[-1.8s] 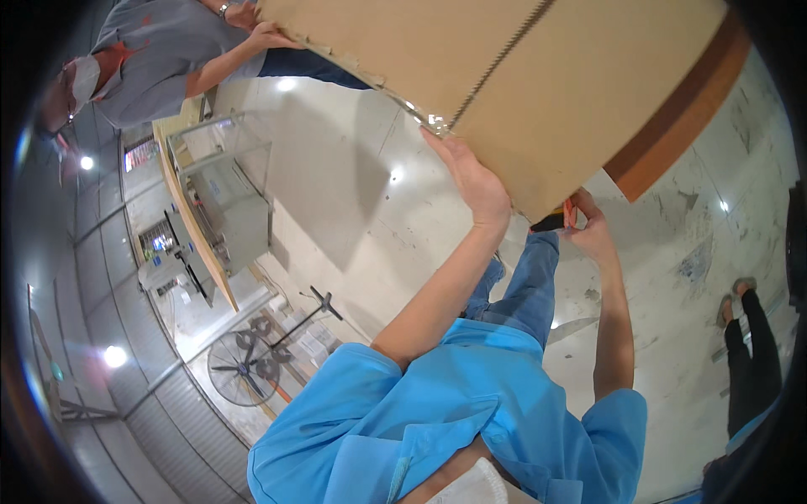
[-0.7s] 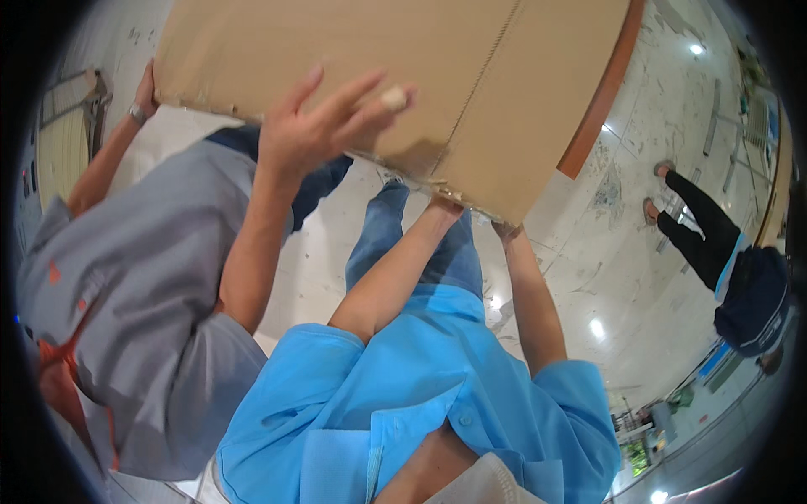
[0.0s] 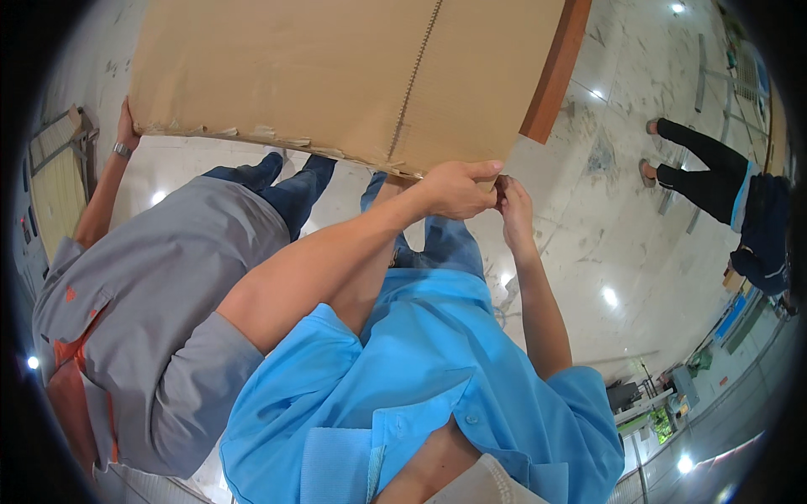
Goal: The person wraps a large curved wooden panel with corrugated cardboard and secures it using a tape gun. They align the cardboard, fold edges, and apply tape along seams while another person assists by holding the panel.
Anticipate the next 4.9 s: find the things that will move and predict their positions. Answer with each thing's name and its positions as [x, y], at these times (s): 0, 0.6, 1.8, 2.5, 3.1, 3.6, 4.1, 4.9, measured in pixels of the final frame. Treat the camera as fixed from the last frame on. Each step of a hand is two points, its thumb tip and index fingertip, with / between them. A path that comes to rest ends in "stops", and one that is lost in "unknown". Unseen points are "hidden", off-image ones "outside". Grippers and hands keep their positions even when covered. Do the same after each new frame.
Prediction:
orange tape gun with yellowish tape roll: hidden hidden [194, 91] [136, 108] [220, 137] [493, 202] [494, 215] [677, 104]
left hand: [499, 192]/[494, 190] [517, 180]/[519, 179] [195, 95]/[196, 91] [129, 117]/[115, 112] [182, 98]/[160, 99] [332, 117]/[274, 109] [451, 180]/[401, 150] [637, 85]/[637, 54]
right hand: [509, 179]/[494, 179] [538, 184]/[547, 160] [335, 94]/[352, 53] [102, 124]/[128, 113] [214, 150]/[246, 139] [516, 229]/[514, 209] [499, 236]/[506, 211] [682, 108]/[672, 112]

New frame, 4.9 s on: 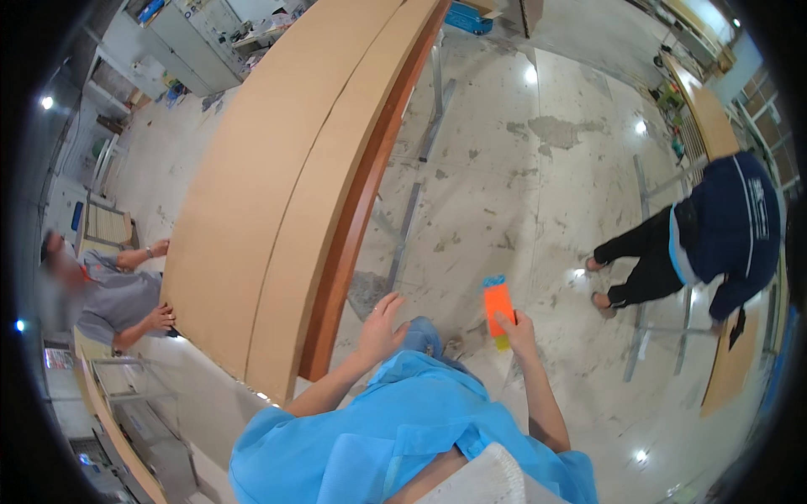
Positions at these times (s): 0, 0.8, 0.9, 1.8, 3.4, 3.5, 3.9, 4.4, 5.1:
orange tape gun with yellowish tape roll: [499, 310] [524, 161] [518, 152] [553, 191] [478, 169] [473, 168] [464, 153] [467, 157] [423, 194]
left hand: [406, 325]/[401, 299] [431, 165]/[426, 169] [430, 179]/[427, 184] [443, 218]/[445, 223] [435, 234]/[442, 235] [433, 223]/[444, 223] [409, 178]/[433, 182] [427, 186]/[442, 182] [394, 237]/[397, 238]
right hand: [499, 313]/[500, 318] [521, 154]/[519, 162] [512, 145]/[513, 151] [541, 185]/[547, 191] [493, 168]/[488, 171] [491, 167]/[484, 170] [486, 149]/[475, 152] [489, 149]/[478, 155] [434, 178]/[429, 183]

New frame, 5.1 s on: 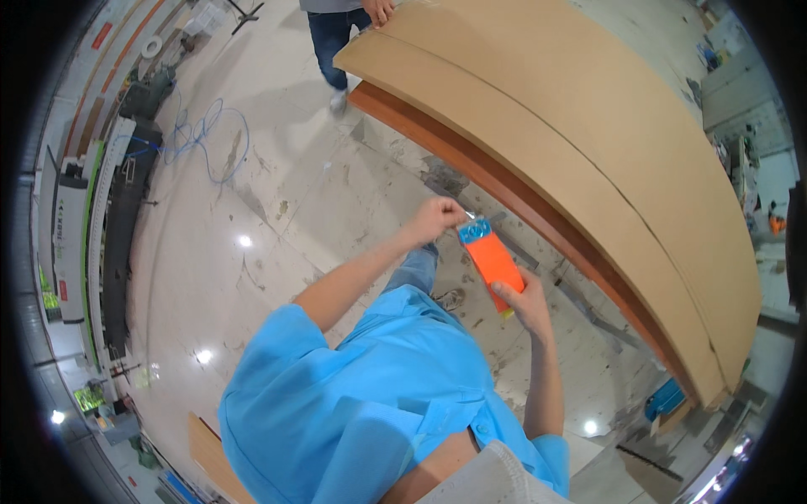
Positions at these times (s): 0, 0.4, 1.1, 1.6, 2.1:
orange tape gun with yellowish tape roll: [492, 263] [464, 84] [429, 42] [499, 79] [628, 188]
left hand: [463, 215]/[463, 219] [381, 48]/[381, 53] [369, 50]/[369, 58] [416, 50]/[402, 36] [503, 99]/[483, 76]
right hand: [494, 283]/[498, 274] [468, 84]/[477, 97] [430, 37]/[440, 52] [504, 76]/[509, 92] [639, 197]/[635, 200]

